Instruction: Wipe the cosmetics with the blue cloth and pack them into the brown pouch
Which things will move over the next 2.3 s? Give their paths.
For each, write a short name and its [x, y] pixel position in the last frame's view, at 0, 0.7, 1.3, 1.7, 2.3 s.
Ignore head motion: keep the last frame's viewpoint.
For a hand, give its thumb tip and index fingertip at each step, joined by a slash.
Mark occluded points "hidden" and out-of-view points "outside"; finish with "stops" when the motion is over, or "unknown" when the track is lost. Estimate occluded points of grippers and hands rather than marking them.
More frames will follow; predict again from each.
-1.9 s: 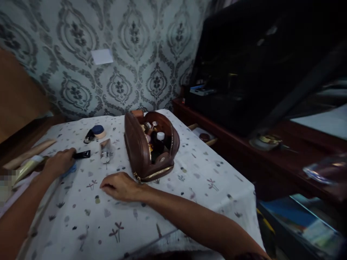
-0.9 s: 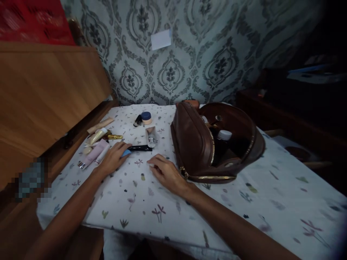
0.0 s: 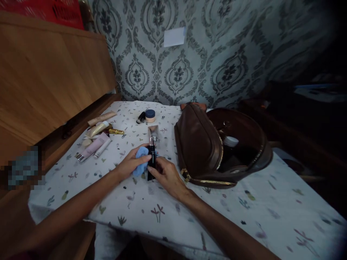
blue cloth: [141, 161] [142, 160] [144, 162] [131, 154] [120, 143]
black tube with silver cap: [152, 160] [152, 153] [151, 162] [149, 159] [141, 159]
left hand: [152, 155]/[154, 148] [144, 159]/[150, 151] [145, 162]/[148, 157] [140, 156]/[135, 154] [129, 136]/[127, 140]
right hand: [148, 166]/[153, 170] [160, 155]/[159, 147] [154, 161]/[154, 161] [156, 160]/[157, 159] [152, 166]/[153, 167]

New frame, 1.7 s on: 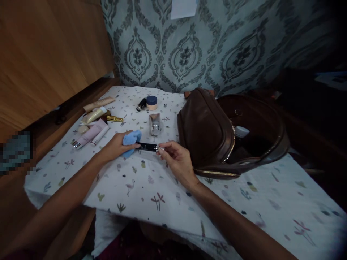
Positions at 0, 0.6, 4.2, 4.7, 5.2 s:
blue cloth: [131, 142] [118, 130] [219, 148] [220, 150] [219, 147]
black tube with silver cap: [150, 147] [142, 147] hidden outside [292, 139]
left hand: [141, 145]/[135, 143] [129, 123]/[126, 127] [211, 154]/[226, 137] [217, 148]/[232, 142] [214, 144]/[242, 139]
right hand: [158, 149]/[159, 148] [153, 155]/[154, 157] unknown

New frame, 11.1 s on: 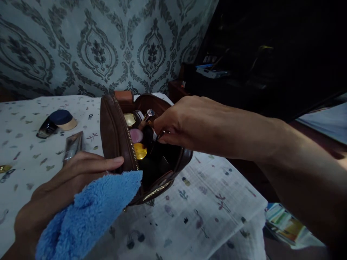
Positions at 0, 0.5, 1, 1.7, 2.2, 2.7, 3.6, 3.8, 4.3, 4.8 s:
blue cloth: hidden hidden [91, 215] [55, 165] [66, 169] [25, 170] outside outside outside outside
pale yellow tube with white cap: hidden hidden hidden outside outside outside outside outside outside [28, 175]
slim white tube: hidden hidden hidden outside outside outside outside outside outside [9, 252]
right hand: [157, 135]/[156, 135] [163, 134]/[154, 134] [139, 162]/[152, 168] outside [67, 168]/[77, 153] [65, 179]/[64, 165] [60, 193]/[55, 190] [62, 193]/[56, 190] [67, 191]/[57, 189] [62, 194]/[55, 190]

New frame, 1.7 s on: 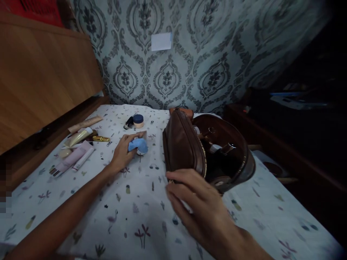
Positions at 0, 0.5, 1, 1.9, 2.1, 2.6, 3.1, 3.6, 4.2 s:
blue cloth: [138, 146] [140, 151] [121, 144] [94, 131] [76, 135] [89, 137] [109, 142] [117, 147] [124, 150]
pale yellow tube with white cap: [80, 136] [80, 136] [80, 136] [80, 136] [85, 133] [97, 134] [117, 147] [123, 145] [130, 146]
slim white tube: [83, 159] [83, 159] [83, 159] [83, 159] [83, 159] [82, 159] [113, 182] [108, 186] hidden
left hand: [135, 148]/[141, 135] [140, 153]/[144, 145] [124, 142]/[125, 132] [96, 134]/[96, 132] [77, 134]/[76, 135] [92, 134]/[92, 135] [112, 142]/[115, 139] [116, 151]/[120, 143] [119, 150]/[123, 144]
right hand: [172, 188]/[166, 192] [144, 150]/[147, 144] [142, 156]/[141, 148] [138, 164]/[134, 161] [138, 164]/[134, 161] [139, 164]/[135, 161] [138, 165]/[135, 161] [112, 188]/[107, 185] [123, 165]/[122, 156]

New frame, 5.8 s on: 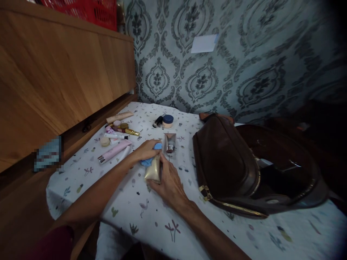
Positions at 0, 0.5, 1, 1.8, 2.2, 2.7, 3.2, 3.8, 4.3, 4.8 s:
blue cloth: [152, 154] [155, 158] [152, 154] [159, 153] [159, 153] [157, 150] [161, 148] [164, 148] [172, 160] [168, 149]
pale yellow tube with white cap: [153, 168] [163, 166] [160, 163] [169, 171] [169, 167] [168, 171] [169, 167] [171, 163] [180, 154] [181, 155]
left hand: [158, 152]/[159, 152] [167, 148]/[164, 151] [169, 140]/[164, 149] [170, 147]/[168, 149] [166, 147]/[163, 151] [167, 142]/[165, 147] [159, 134]/[164, 141] [162, 138]/[166, 141] [175, 149]/[176, 152] [179, 149]/[176, 148]
right hand: [150, 179]/[159, 151] [159, 172]/[161, 154] [159, 173]/[159, 154] [168, 158]/[162, 160] [163, 160]/[160, 161] [167, 157]/[160, 161] [171, 155]/[167, 158] [173, 155]/[169, 153] [184, 152]/[180, 151] [194, 149]/[192, 142]

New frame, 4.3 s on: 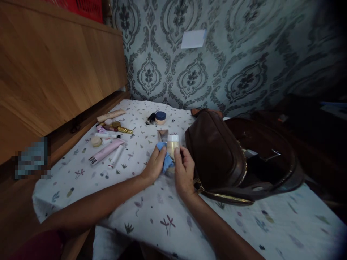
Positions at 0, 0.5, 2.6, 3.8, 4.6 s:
blue cloth: [165, 156] [161, 146] [147, 139] [159, 137] [159, 132]
pale yellow tube with white cap: [172, 150] [172, 151] [159, 144] [165, 152] [178, 147]
left hand: [168, 145]/[169, 148] [171, 145]/[169, 144] [147, 126]/[149, 131] [167, 140]/[163, 133] [164, 135]/[164, 141]
right hand: [176, 148]/[172, 147] [185, 145]/[184, 137] [157, 158]/[165, 149] [163, 154]/[161, 151] [172, 151]/[174, 145]

